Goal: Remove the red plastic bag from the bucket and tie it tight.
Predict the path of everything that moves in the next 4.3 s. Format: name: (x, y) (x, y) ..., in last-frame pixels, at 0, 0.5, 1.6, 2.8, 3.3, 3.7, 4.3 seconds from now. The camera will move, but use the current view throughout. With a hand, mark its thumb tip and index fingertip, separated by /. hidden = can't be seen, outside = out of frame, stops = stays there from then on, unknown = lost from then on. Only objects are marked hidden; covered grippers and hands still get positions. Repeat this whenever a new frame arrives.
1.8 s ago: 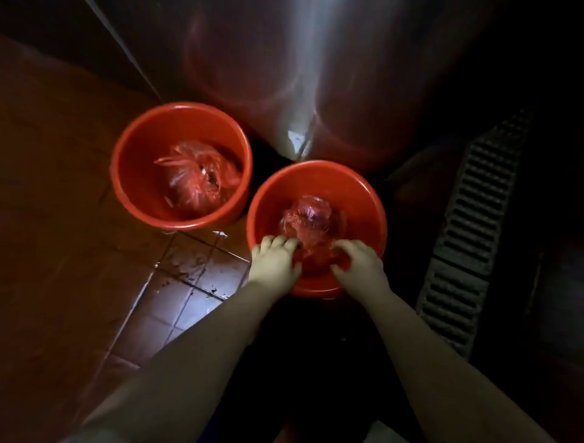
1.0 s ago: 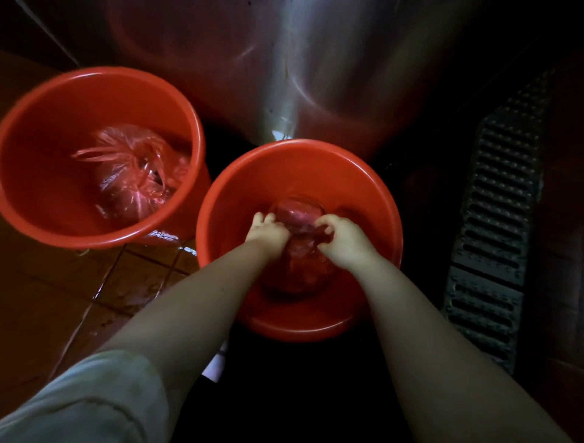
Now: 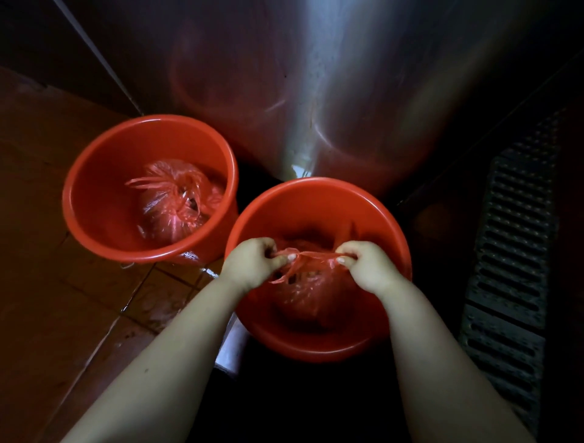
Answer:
red plastic bag: (313, 285) (310, 283) (311, 283) (311, 290) (310, 283) (318, 279) (320, 269)
left hand: (293, 254)/(268, 261) (296, 251)/(291, 247) (281, 226)/(300, 240) (305, 260)/(309, 247) (296, 234)/(304, 233) (304, 219)/(306, 214) (281, 220)/(284, 221)
right hand: (337, 259)/(330, 261) (321, 262)/(332, 269) (322, 230)/(318, 241) (308, 241)/(305, 243) (309, 242)/(305, 242) (328, 233)/(325, 232) (339, 236)/(351, 235)

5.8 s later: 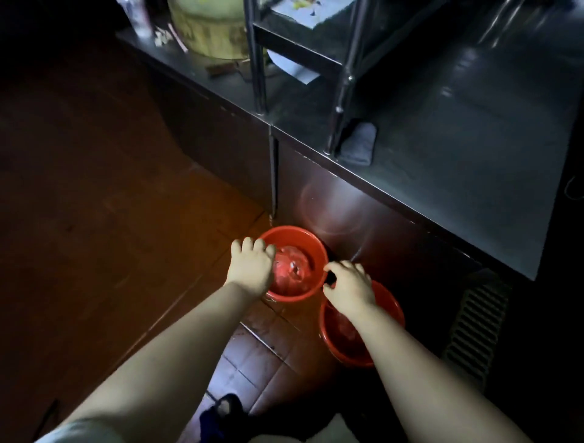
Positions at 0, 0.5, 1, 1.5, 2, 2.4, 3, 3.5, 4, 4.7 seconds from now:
left hand: (267, 263)/(269, 246) (276, 206)/(284, 191) (298, 176)/(306, 175) (247, 204)/(259, 203) (279, 247)/(287, 245) (285, 247)/(293, 247) (298, 247)/(298, 246) (297, 252)/(299, 252) (301, 237)/(298, 241) (298, 244)/(297, 248)
right hand: (324, 284)/(323, 268) (303, 227)/(307, 213) (310, 206)/(323, 198) (256, 233)/(273, 234) (275, 268)/(289, 272) (288, 274)/(302, 279) (312, 268)/(313, 262) (313, 274)/(319, 268) (296, 258)/(306, 254) (311, 269)/(317, 260)

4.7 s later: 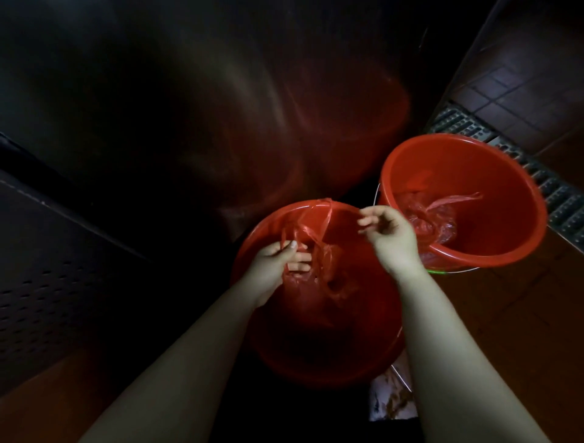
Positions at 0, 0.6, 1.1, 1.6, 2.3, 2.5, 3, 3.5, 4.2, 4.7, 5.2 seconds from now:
red plastic bag with paper scraps: (317, 279) (317, 283) (319, 287) (314, 296) (314, 290) (315, 293) (325, 288) (320, 291) (325, 291) (323, 303) (324, 291)
left hand: (296, 244)/(305, 250) (303, 279)/(306, 249) (291, 233)/(299, 236) (273, 223)/(288, 216) (314, 241)/(313, 249) (318, 241)/(318, 253) (326, 269)/(329, 266) (316, 256)/(297, 243) (288, 211)/(299, 220) (307, 277)/(290, 275) (274, 277)/(266, 277)
right hand: (367, 236)/(358, 212) (341, 241)/(340, 239) (321, 252)/(329, 252) (350, 242)/(342, 238) (312, 282)/(315, 257) (318, 244)/(316, 231) (345, 228)/(333, 241) (337, 223)/(319, 234) (353, 237)/(341, 249) (347, 274)/(351, 267) (384, 287)/(397, 291)

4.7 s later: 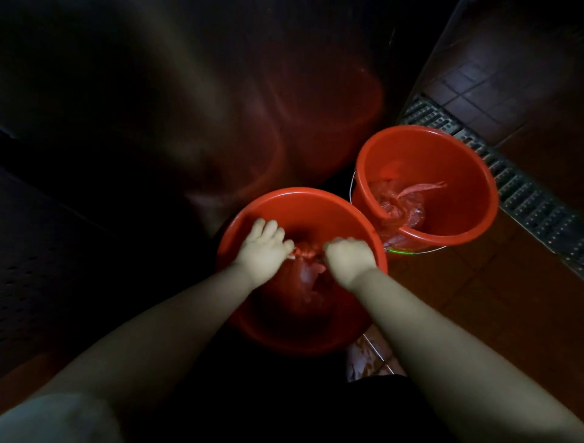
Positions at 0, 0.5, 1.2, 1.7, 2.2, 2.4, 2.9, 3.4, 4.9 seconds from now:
red plastic bag: (399, 205) (399, 205) (399, 205) (399, 205) (399, 205) (399, 205) (407, 202) (409, 205) (473, 111)
red plastic bag with paper scraps: (304, 281) (305, 271) (304, 250) (344, 197) (414, 171) (437, 183) (359, 213) (366, 207) (502, 53)
left hand: (289, 258)/(273, 257) (258, 259)/(250, 260) (260, 235)/(257, 229) (331, 218)/(318, 196) (400, 160)/(405, 148) (438, 146)/(444, 148) (420, 194)/(404, 190) (401, 183)/(411, 183) (480, 21)/(463, 45)
right hand: (326, 255)/(329, 249) (358, 265)/(370, 269) (354, 256)/(362, 265) (357, 207)/(355, 194) (463, 180)/(451, 167) (503, 176)/(490, 168) (439, 181)/(433, 174) (435, 179)/(432, 179) outside/(561, 22)

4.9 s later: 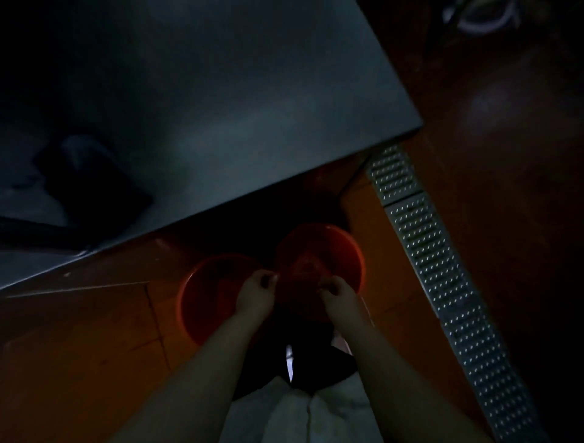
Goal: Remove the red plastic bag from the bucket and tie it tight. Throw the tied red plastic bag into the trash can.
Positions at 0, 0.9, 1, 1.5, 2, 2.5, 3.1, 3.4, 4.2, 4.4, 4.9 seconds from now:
red plastic bag: (303, 283) outside outside outside hidden hidden hidden hidden hidden hidden hidden
red plastic bag with paper scraps: (278, 297) outside outside outside hidden hidden hidden hidden hidden hidden hidden
left hand: (275, 277)/(274, 277) outside outside unknown
right hand: (321, 293)/(316, 285) outside outside unknown

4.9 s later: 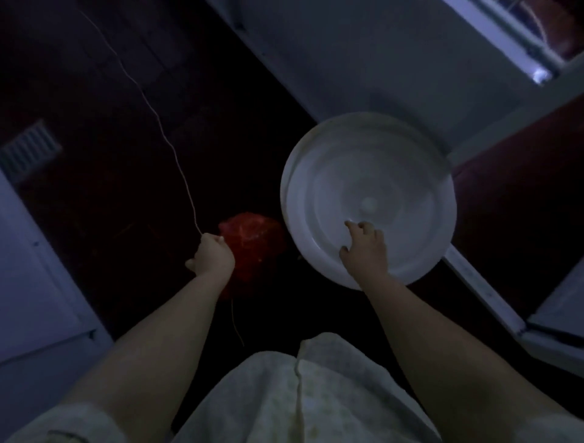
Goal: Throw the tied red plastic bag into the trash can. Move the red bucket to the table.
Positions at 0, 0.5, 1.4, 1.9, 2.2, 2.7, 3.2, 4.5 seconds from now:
red plastic bag: (253, 245) (253, 174) (173, 49) (330, 96) (348, 177) (358, 180) hidden hidden
red plastic bag with paper scraps: (245, 251) (243, 179) (201, 43) (383, 105) (366, 176) (356, 183) hidden hidden
white round trash can lid: (369, 203) (373, 195) (372, 219) (460, 310) (446, 308) (401, 274) (388, 190) (426, 227)
left hand: (217, 236)/(216, 240) (215, 179)/(215, 186) outside outside (411, 131)/(398, 130) (351, 187)/(349, 186) (332, 130)/(336, 129) outside
right hand: (346, 247)/(350, 222) (364, 205)/(369, 195) (398, 198)/(407, 196) (485, 301)/(504, 299) (464, 302)/(462, 303) (404, 281)/(409, 286) (377, 205)/(388, 206) outside

